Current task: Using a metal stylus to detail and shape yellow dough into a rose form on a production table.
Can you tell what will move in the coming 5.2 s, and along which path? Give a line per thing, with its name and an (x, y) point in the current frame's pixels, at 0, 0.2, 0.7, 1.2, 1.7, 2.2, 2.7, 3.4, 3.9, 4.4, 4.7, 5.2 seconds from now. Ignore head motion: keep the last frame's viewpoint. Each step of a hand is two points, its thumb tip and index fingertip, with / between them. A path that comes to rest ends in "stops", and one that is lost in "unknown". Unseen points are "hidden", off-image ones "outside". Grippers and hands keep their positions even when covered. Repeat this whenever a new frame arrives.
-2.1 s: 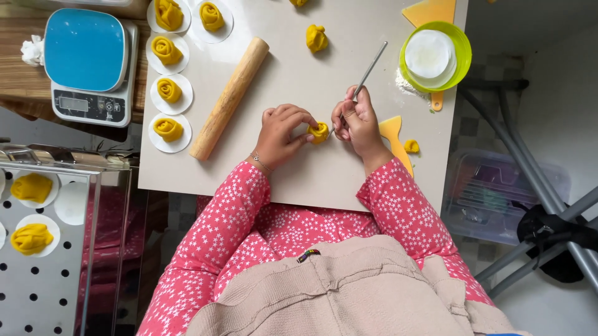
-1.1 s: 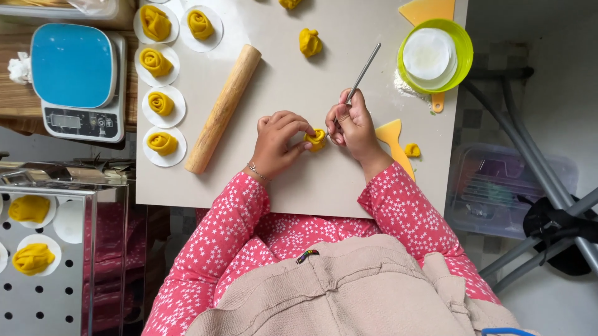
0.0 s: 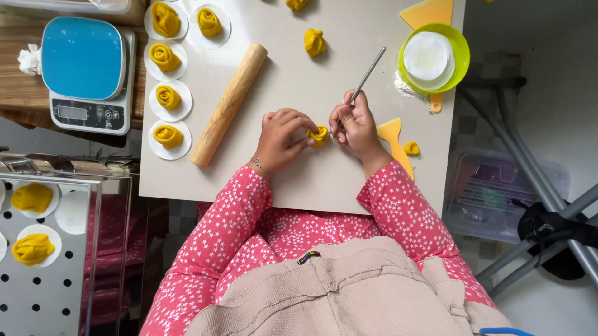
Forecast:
left hand: (315, 140)/(313, 130) (317, 138)/(315, 130) (316, 137)/(313, 129) (314, 141)/(313, 132) (316, 140)/(314, 131) (315, 141)/(315, 131) (315, 141)/(314, 132) (316, 140)/(315, 126) (322, 146)/(321, 125) (322, 146)/(321, 125) (322, 146)/(321, 125) (315, 139)/(320, 120)
right hand: (344, 103)/(344, 102) (346, 102)/(346, 101) (345, 107)/(345, 107) (341, 115)/(343, 114) (346, 109)/(347, 108) (347, 107)/(347, 105) (340, 111)/(341, 109) (336, 111)/(338, 109) (347, 105)/(348, 103) (348, 102)/(348, 100) (351, 99)/(351, 98) (354, 99)/(354, 98)

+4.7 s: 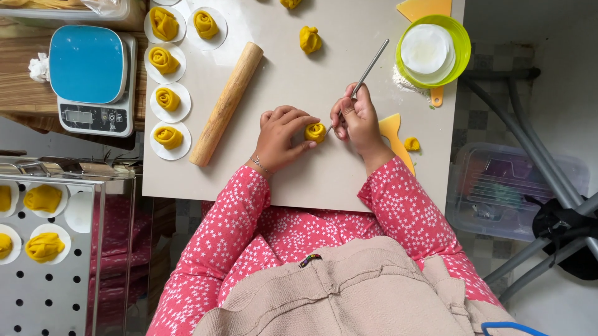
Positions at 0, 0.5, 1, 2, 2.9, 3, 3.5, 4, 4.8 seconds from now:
thin metal stylus: (358, 86) (359, 88) (357, 87) (363, 86) (350, 90) (366, 88) (370, 94) (360, 98) (356, 96)
left hand: (317, 143)/(316, 122) (310, 136)/(315, 117) (309, 133)/(317, 121) (321, 139)/(308, 122) stops
right hand: (346, 95)/(346, 94) (349, 95)/(349, 94) (344, 95)/(345, 94) (356, 94)/(350, 93) (343, 96)/(331, 107) (357, 91)/(339, 104) (357, 99)/(344, 110) (346, 104)/(335, 112) (340, 104)/(329, 112)

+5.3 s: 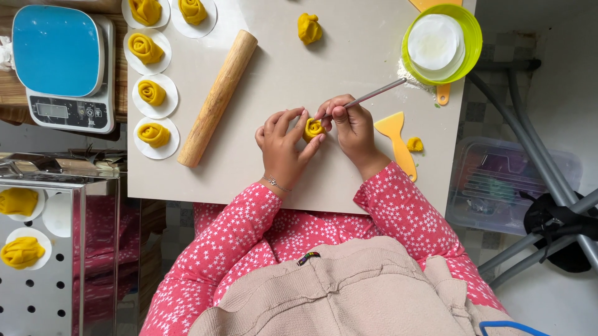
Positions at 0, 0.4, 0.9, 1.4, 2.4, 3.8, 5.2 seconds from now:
thin metal stylus: (360, 100) (361, 101) (358, 108) (357, 109) (356, 161) (352, 158) (353, 156)
left hand: (321, 137)/(308, 113) (322, 137)/(308, 113) (322, 138)/(309, 113) (321, 138)/(308, 113) (319, 147)/(309, 124) stops
right hand: (339, 109)/(329, 116) (339, 111)/(329, 118) (336, 116)/(325, 122) (336, 118)/(326, 122) (349, 157)/(342, 145) (350, 152)/(338, 140) (351, 151)/(339, 139)

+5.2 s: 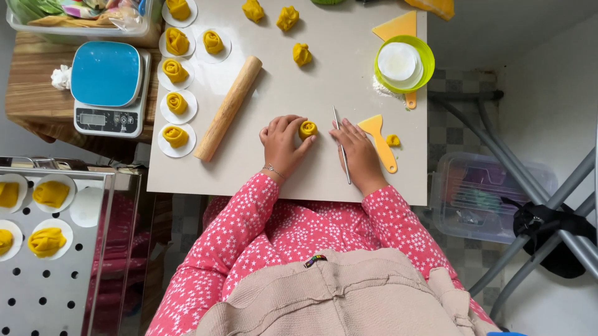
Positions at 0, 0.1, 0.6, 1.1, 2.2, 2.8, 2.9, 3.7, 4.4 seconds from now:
thin metal stylus: (342, 146) (342, 146) (347, 130) (360, 107) (353, 103) (348, 102) (350, 102) (344, 100) (349, 99)
right hand: (340, 142)/(330, 132) (339, 141)/(330, 132) (334, 126)/(327, 125) (346, 111)/(338, 118) (329, 113)/(330, 116) (324, 115)/(327, 118) (327, 113)/(328, 116) (319, 115)/(323, 120) (327, 109)/(329, 115)

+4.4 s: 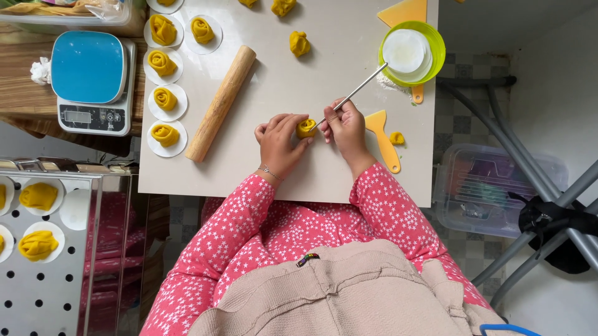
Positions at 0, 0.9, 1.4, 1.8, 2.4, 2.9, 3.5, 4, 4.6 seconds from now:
thin metal stylus: (350, 95) (345, 98) (343, 97) (350, 95) (368, 93) (351, 94) (350, 93) (353, 94) (359, 96)
right hand: (327, 107)/(329, 112) (326, 106)/(327, 112) (323, 106)/(326, 112) (332, 101)/(331, 110) (349, 98)/(345, 105) (329, 103)/(329, 110) (325, 107)/(327, 113) (327, 106)/(329, 110) (337, 100)/(336, 105)

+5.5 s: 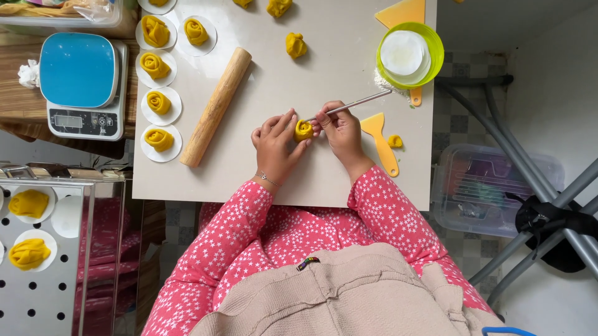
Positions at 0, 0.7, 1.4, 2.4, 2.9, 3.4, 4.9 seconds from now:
thin metal stylus: (348, 106) (353, 122) (333, 144) (336, 119) (323, 122) stops
right hand: (321, 112)/(323, 115) (324, 120)/(325, 122) (308, 139)/(309, 138) (346, 117)/(332, 102) (304, 137)/(311, 115) (305, 135)/(309, 122) (305, 143)/(307, 121)

